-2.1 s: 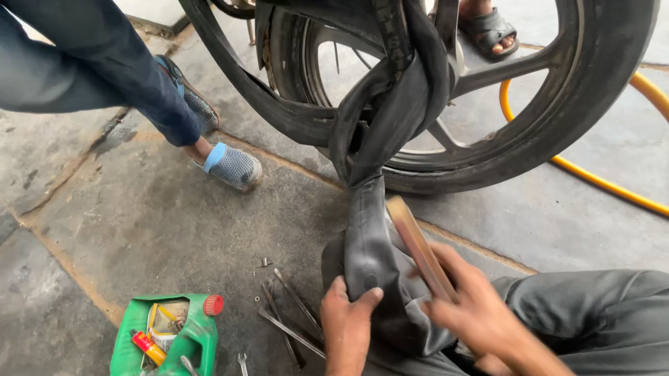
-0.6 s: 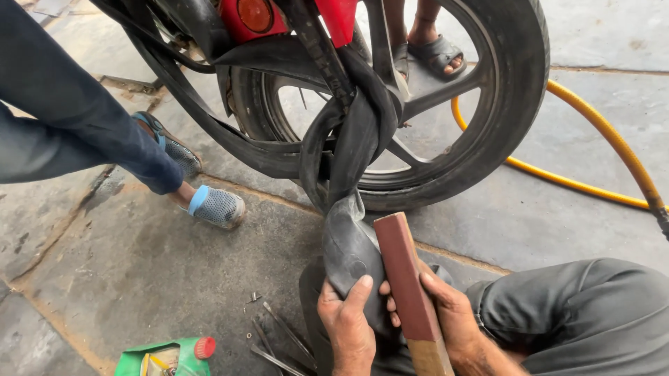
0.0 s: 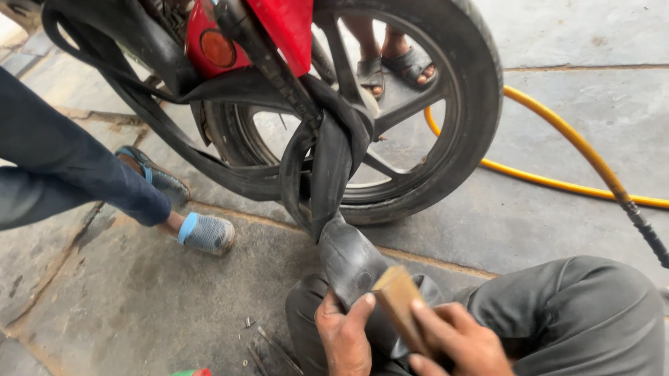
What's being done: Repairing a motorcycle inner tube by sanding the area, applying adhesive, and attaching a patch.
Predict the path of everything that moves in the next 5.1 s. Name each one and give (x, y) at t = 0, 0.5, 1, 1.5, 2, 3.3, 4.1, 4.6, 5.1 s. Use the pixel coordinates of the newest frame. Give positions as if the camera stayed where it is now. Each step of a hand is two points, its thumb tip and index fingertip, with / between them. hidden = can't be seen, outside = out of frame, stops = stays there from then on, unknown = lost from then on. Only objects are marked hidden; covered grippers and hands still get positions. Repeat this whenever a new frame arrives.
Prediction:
wooden sanding block: (416, 326) (406, 318) (385, 223) (454, 265) (397, 296) (451, 220) (457, 307) (384, 274) (444, 201)
black rubber inner tube: (347, 256) (354, 256) (347, 254) (365, 262) (348, 251) (370, 262) (377, 264) (343, 251) (365, 259)
left hand: (368, 298)/(363, 275) (377, 313)/(383, 290) (380, 307)/(379, 286) (383, 305)/(378, 279) (381, 311)/(389, 285) (389, 306)/(387, 274) (391, 308)/(387, 279) (383, 304)/(380, 280) (385, 310)/(384, 288)
right hand: (416, 358)/(419, 304) (399, 283)/(408, 246) (379, 202)/(393, 176) (443, 248)/(451, 222) (385, 309)/(387, 273) (444, 202)/(468, 172) (431, 310)/(440, 269) (367, 270)/(373, 233) (431, 188)/(455, 160)

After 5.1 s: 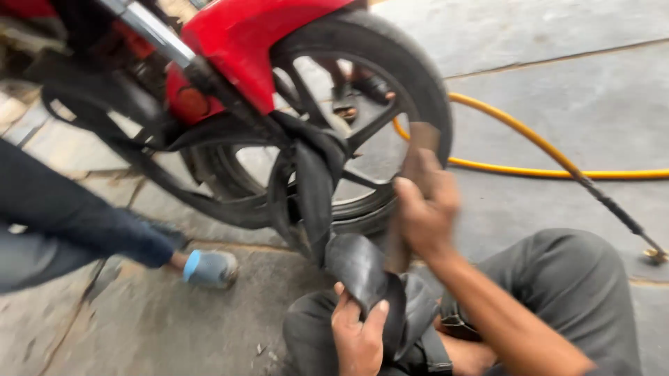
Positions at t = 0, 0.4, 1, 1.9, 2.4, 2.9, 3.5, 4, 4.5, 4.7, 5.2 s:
wooden sanding block: (410, 196) (423, 207) (366, 252) (407, 213) (416, 307) (373, 286) (393, 215) (419, 276) (447, 253) (390, 317) (365, 273)
black rubber inner tube: (353, 263) (360, 263) (330, 257) (361, 267) (353, 262) (331, 262) (350, 268) (347, 265) (339, 267) (338, 263) (325, 263)
left hand: (379, 308)/(376, 287) (381, 301)/(374, 283) (375, 301)/(372, 287) (380, 309)/(375, 282) (381, 311)/(378, 283) (373, 312)/(374, 285) (369, 316)/(369, 279) (365, 316)/(363, 286) (363, 306)/(362, 285) (369, 303)/(366, 287) (373, 301)/(367, 282)
right hand: (396, 187)/(412, 158) (413, 199)/(434, 167) (354, 243)/(358, 209) (392, 201)/(405, 162) (407, 315)/(392, 282) (368, 302)/(360, 267) (383, 196)/(397, 168) (404, 274)/(402, 237) (450, 213)/(420, 210) (390, 340)/(381, 292) (345, 263)/(342, 231)

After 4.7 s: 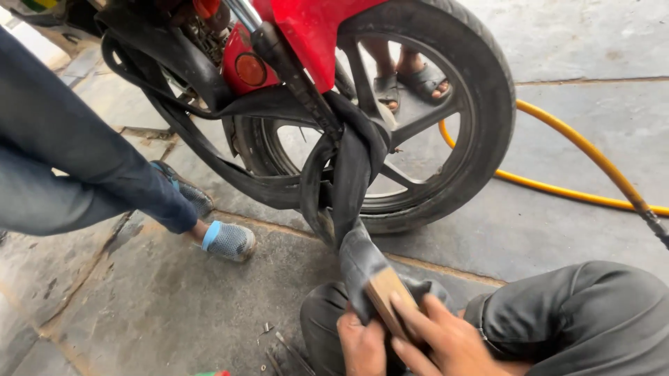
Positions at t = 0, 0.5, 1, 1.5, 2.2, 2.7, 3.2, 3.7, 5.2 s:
wooden sanding block: (406, 324) (386, 275) (462, 306) (427, 320) (441, 206) (474, 297) (424, 298) (408, 237) (399, 307)
black rubber inner tube: (359, 259) (345, 257) (355, 267) (371, 256) (380, 258) (390, 263) (376, 257) (373, 258) (355, 255)
left hand: (384, 305)/(383, 288) (388, 304)/(384, 283) (368, 299)/(354, 280) (391, 297)/(391, 283) (399, 303)/(396, 285) (401, 307)/(400, 288) (404, 309)/(408, 286) (399, 314)/(402, 284) (374, 316)/(383, 277)
right hand: (402, 346)/(400, 297) (367, 261)/(369, 228) (453, 296)/(458, 254) (421, 350)/(422, 299) (438, 179)/(456, 158) (446, 288)/(456, 253) (412, 310)/(415, 276) (401, 207)/(410, 185) (394, 320)/(393, 282)

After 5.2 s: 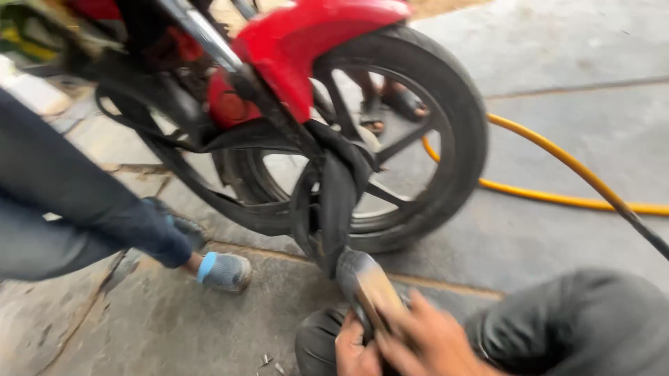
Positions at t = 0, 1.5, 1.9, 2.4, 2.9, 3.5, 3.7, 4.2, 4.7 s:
wooden sanding block: (395, 324) (409, 239) (405, 234) (439, 286) (408, 335) (383, 235) (421, 322) (463, 271) (406, 321)
black rubber inner tube: (349, 274) (357, 286) (362, 288) (366, 284) (358, 274) (349, 285) (354, 278) stops
left hand: (373, 335)/(378, 294) (375, 333)/(371, 302) (386, 340)/(384, 305) (378, 335)/(381, 308) (386, 333)/(387, 312) (384, 333)/(388, 309) (385, 337)/(390, 309) (374, 318)/(368, 290) (383, 325)/(378, 298)
right hand: (392, 337)/(387, 299) (405, 208)/(422, 183) (399, 206)/(412, 185) (427, 257)/(439, 225) (410, 318)/(411, 276) (372, 209)/(384, 185) (414, 322)/(402, 286) (472, 230)/(438, 229) (401, 339)/(391, 291)

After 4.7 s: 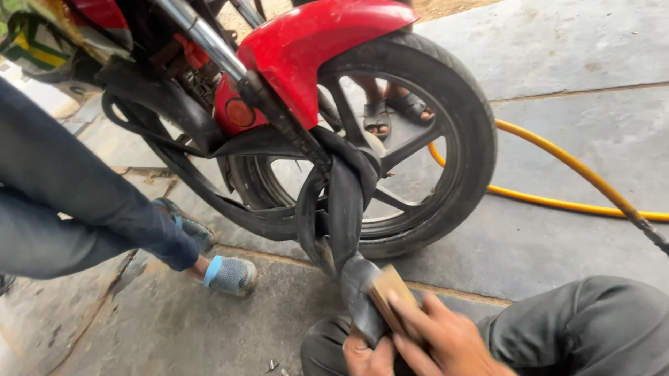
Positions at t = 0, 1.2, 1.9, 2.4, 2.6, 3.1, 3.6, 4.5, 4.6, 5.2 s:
wooden sanding block: (410, 322) (405, 329) (464, 299) (465, 280) (405, 271) (416, 238) (446, 290) (413, 327) (385, 267) (455, 300)
black rubber inner tube: (358, 282) (360, 275) (365, 284) (390, 281) (368, 267) (378, 269) (386, 276) (366, 269) (349, 264) (374, 281)
left hand: (386, 326)/(382, 299) (391, 316)/(391, 300) (383, 315)/(368, 296) (410, 320)/(405, 301) (412, 322)/(408, 304) (405, 321)/(402, 303) (403, 321)/(397, 295) (388, 325)/(386, 298) (387, 322)/(383, 296) (387, 332)/(384, 293)
right hand: (404, 340)/(394, 292) (407, 333)/(398, 293) (464, 263)/(450, 232) (452, 253)/(462, 217) (387, 244)/(392, 216) (398, 219)/(409, 188) (432, 268)/(438, 236) (409, 309)/(400, 276) (366, 241)/(371, 220) (426, 265)/(429, 230)

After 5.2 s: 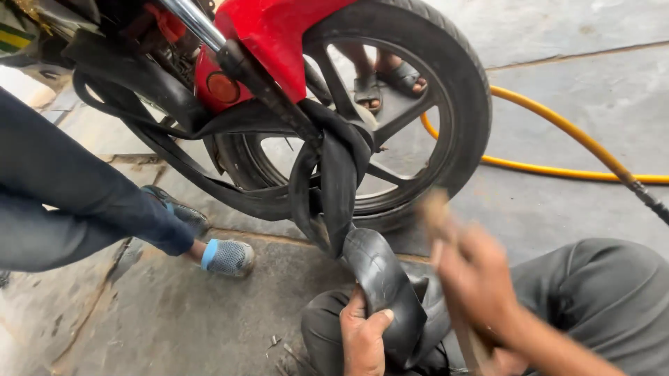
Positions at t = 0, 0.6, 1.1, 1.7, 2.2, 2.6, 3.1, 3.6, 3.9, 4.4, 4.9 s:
wooden sanding block: (458, 282) (393, 267) (396, 207) (381, 240) (428, 197) (428, 207) (454, 292) (410, 302) (442, 302) (402, 290) (383, 239)
black rubber inner tube: (373, 264) (355, 261) (366, 265) (352, 264) (377, 275) (372, 273) (377, 268) (359, 271) (373, 268) (353, 264) (354, 264)
left hand: (388, 315)/(384, 276) (391, 320)/(394, 287) (392, 317)/(390, 281) (391, 326)/(390, 304) (401, 327)/(399, 292) (396, 329)/(396, 292) (393, 323)/(399, 302) (397, 325)/(404, 304) (397, 324)/(404, 303) (394, 319)/(394, 285) (390, 312)/(388, 289)
right hand: (427, 247)/(430, 212) (370, 241)/(374, 217) (388, 180)/(397, 161) (362, 209)/(372, 197) (418, 174)/(435, 151) (417, 183)/(435, 159) (442, 279)/(427, 253) (387, 296)/(382, 259) (422, 305)/(419, 265) (384, 293)/(379, 258) (363, 210)/(373, 184)

